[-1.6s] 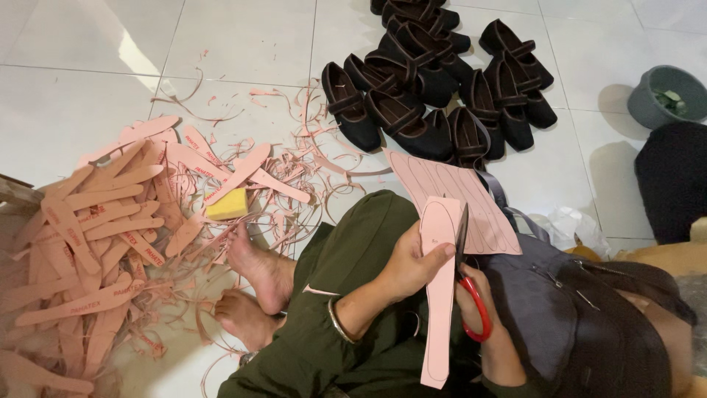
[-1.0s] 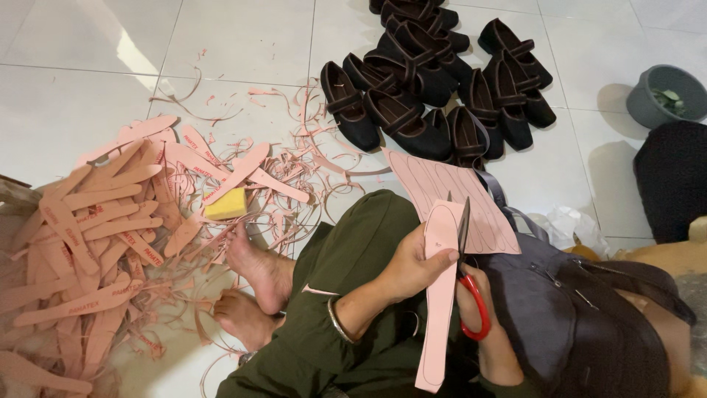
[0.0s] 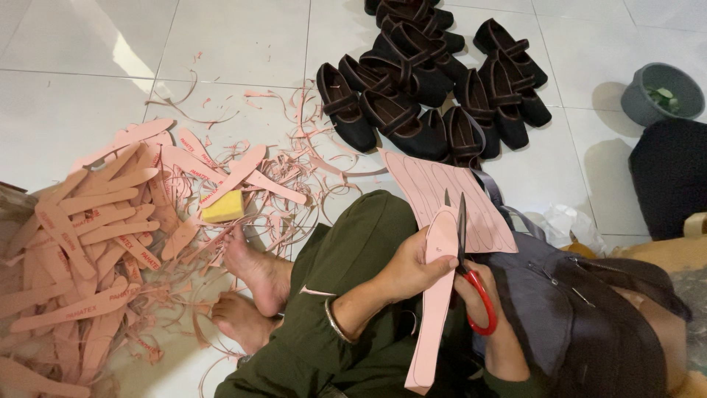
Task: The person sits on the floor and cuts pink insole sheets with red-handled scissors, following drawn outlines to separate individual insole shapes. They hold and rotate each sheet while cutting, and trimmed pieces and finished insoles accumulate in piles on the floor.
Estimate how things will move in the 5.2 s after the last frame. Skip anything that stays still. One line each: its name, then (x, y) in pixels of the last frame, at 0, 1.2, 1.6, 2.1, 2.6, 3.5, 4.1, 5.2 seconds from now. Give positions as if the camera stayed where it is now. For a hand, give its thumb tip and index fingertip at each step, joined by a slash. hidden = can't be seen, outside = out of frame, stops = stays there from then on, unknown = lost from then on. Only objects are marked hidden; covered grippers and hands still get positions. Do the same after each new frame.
red-handled scissors: (466, 269) (470, 265) (471, 264) (475, 263) (476, 262) (469, 261) (466, 258) (489, 239)
pink insole piece: (436, 297) (435, 305) (434, 305) (434, 307) (435, 308) (434, 308) (432, 304) (448, 307)
left hand: (455, 261)/(454, 242) (445, 236)/(440, 240) (446, 237)/(439, 243) (448, 242)/(439, 246) (451, 248)/(447, 249) (443, 235)/(438, 244) (440, 225)/(435, 240) (458, 260)/(457, 256)
right hand: (452, 275)/(444, 272) (455, 276)/(451, 267) (459, 276)/(458, 277) (464, 278)/(469, 286) (464, 278)/(474, 285) (461, 271)/(454, 256) (461, 268)/(450, 267) (481, 241)/(479, 259)

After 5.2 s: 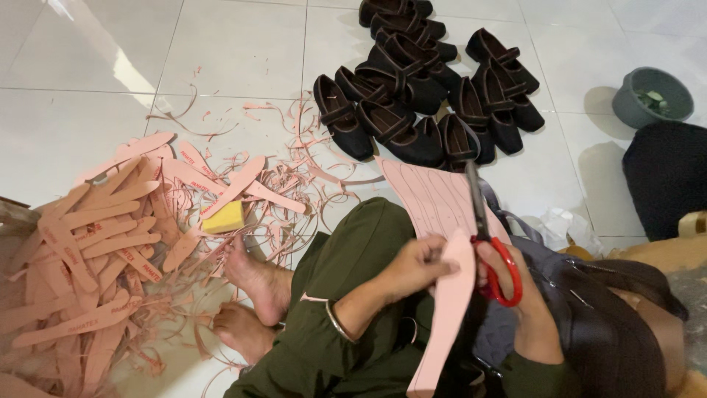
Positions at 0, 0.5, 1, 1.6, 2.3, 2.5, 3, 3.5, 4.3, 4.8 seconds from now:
red-handled scissors: (487, 243) (546, 236) (537, 243) (490, 273) (491, 286) (491, 283) (493, 284) (499, 289) (476, 282) (481, 285)
pink insole piece: (449, 312) (454, 273) (428, 208) (386, 243) (380, 264) (380, 272) (383, 279) (381, 263) (382, 193) (393, 192)
left hand: (457, 265)/(456, 261) (444, 250)/(461, 237) (488, 229)/(495, 196) (463, 248)/(453, 220) (465, 257)/(452, 231) (463, 260)/(450, 234) (464, 263)/(449, 238) (465, 262)/(455, 235) (452, 238)/(444, 229) (454, 240)/(452, 235)
right hand: (479, 246)/(478, 263) (522, 242)/(510, 242) (514, 251)/(500, 254) (486, 304)/(466, 262) (496, 314)/(492, 280) (496, 317)/(491, 273) (510, 317)/(462, 282) (531, 321)/(475, 306) (490, 309)/(451, 290) (504, 311)/(455, 284)

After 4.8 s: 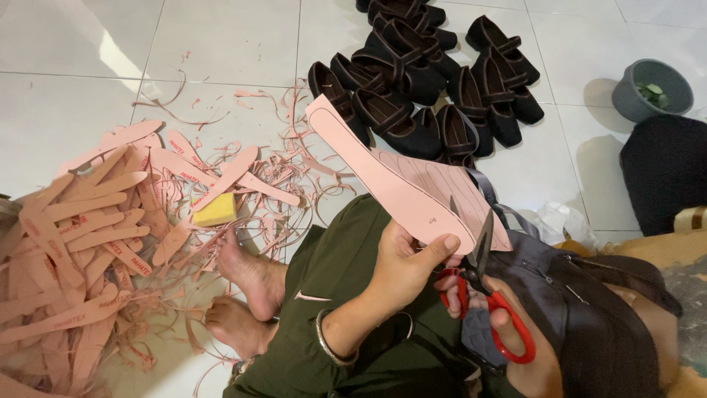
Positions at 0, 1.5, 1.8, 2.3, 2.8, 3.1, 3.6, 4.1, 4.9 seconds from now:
pink insole piece: (390, 186) (409, 179) (405, 181) (411, 178) (430, 188) (430, 189) (437, 195) (424, 204) (424, 211)
left hand: (452, 237)/(449, 231) (456, 244)/(450, 223) (457, 245)/(448, 225) (445, 232)/(445, 216) (458, 248)/(459, 233) (446, 230)/(449, 222) (449, 238)/(454, 235) (442, 228)/(446, 220) (440, 224)/(440, 214)
right hand: (501, 309)/(451, 280) (472, 296)/(452, 275) (463, 290)/(452, 279) (467, 294)/(454, 290) (464, 294)/(451, 288) (464, 294)/(455, 294) (460, 293)/(451, 293) (451, 298)/(447, 287) (451, 296)/(447, 284)

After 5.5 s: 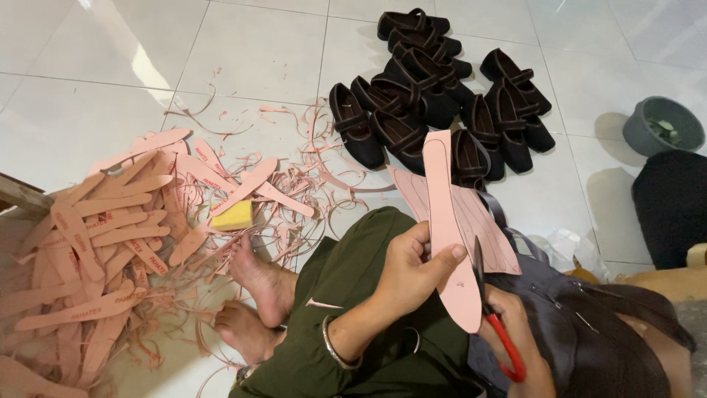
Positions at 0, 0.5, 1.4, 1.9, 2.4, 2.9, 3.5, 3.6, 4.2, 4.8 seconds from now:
red-handled scissors: (486, 310) (454, 285) (444, 285) (439, 287) (437, 282) (436, 283) (470, 299) (472, 299) (478, 307) (481, 307)
pink insole piece: (447, 232) (427, 227) (413, 224) (413, 223) (404, 218) (402, 218) (432, 221) (435, 222) (442, 225) (445, 235)
left hand: (460, 250)/(462, 238) (437, 233)/(435, 229) (422, 229)/(424, 225) (425, 236)/(427, 225) (418, 232)/(417, 221) (414, 229)/(414, 221) (446, 242)/(444, 233) (448, 246)/(445, 239) (451, 251)/(444, 248) (456, 257)/(451, 254)
right hand: (465, 311)/(462, 299) (442, 295)/(444, 291) (431, 292)/(443, 288) (423, 300)/(430, 291) (422, 305)/(414, 289) (428, 307)/(420, 297) (458, 311)/(446, 285) (463, 313)/(448, 287) (472, 322)/(454, 310) (463, 317)/(457, 290)

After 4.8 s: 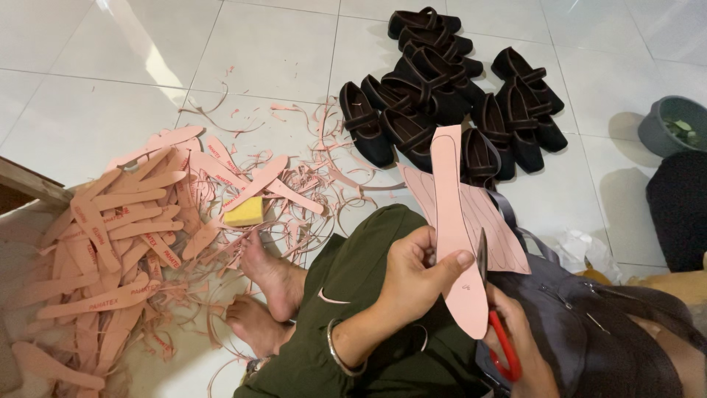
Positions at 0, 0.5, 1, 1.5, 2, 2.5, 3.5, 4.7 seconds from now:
red-handled scissors: (489, 306) (490, 305) (491, 303) (492, 301) (479, 298) (473, 252) hidden (497, 281)
pink insole piece: (454, 232) (458, 231) (463, 246) (467, 258) (455, 264) (465, 276) (426, 253) (421, 244)
left hand: (466, 255)/(461, 252) (462, 250)/(457, 253) (463, 253)/(455, 260) (468, 260)/(457, 268) (454, 248)/(450, 255) (466, 258)/(461, 264) (426, 236)/(424, 243) (421, 228)/(415, 237)
right hand: (471, 315)/(465, 288) (469, 315)/(467, 312) (472, 308)/(465, 294) (473, 307)/(464, 299) (466, 305)/(456, 302) (466, 302)/(461, 309) (420, 258)/(417, 242) (474, 278)/(481, 275)

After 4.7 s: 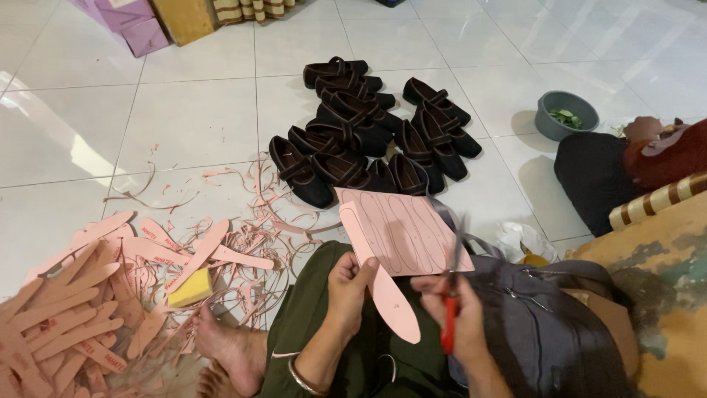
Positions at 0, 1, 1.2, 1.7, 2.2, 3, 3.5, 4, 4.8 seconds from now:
red-handled scissors: (452, 290) (456, 288) (446, 294) (440, 308) (442, 312) (433, 292) (435, 294) (442, 304) (427, 289)
pink insole piece: (376, 273) (406, 310) (408, 318) (421, 327) (424, 333) (435, 336) (440, 342) (424, 328) (424, 330)
left hand: (371, 258)/(368, 268) (383, 267)/(376, 243) (385, 273)/(376, 248) (396, 282)/(380, 259) (401, 286)/(382, 262) (404, 292)/(386, 268) (417, 299)/(399, 272) (398, 285)/(379, 261) (400, 288)/(380, 263)
right hand: (431, 293)/(436, 288) (439, 311)/(438, 302) (435, 314)/(432, 301) (435, 323)/(432, 311) (430, 327)/(426, 318) (430, 328)/(426, 324) (435, 327)/(430, 325) (442, 325)/(436, 326) (425, 327)/(421, 334)

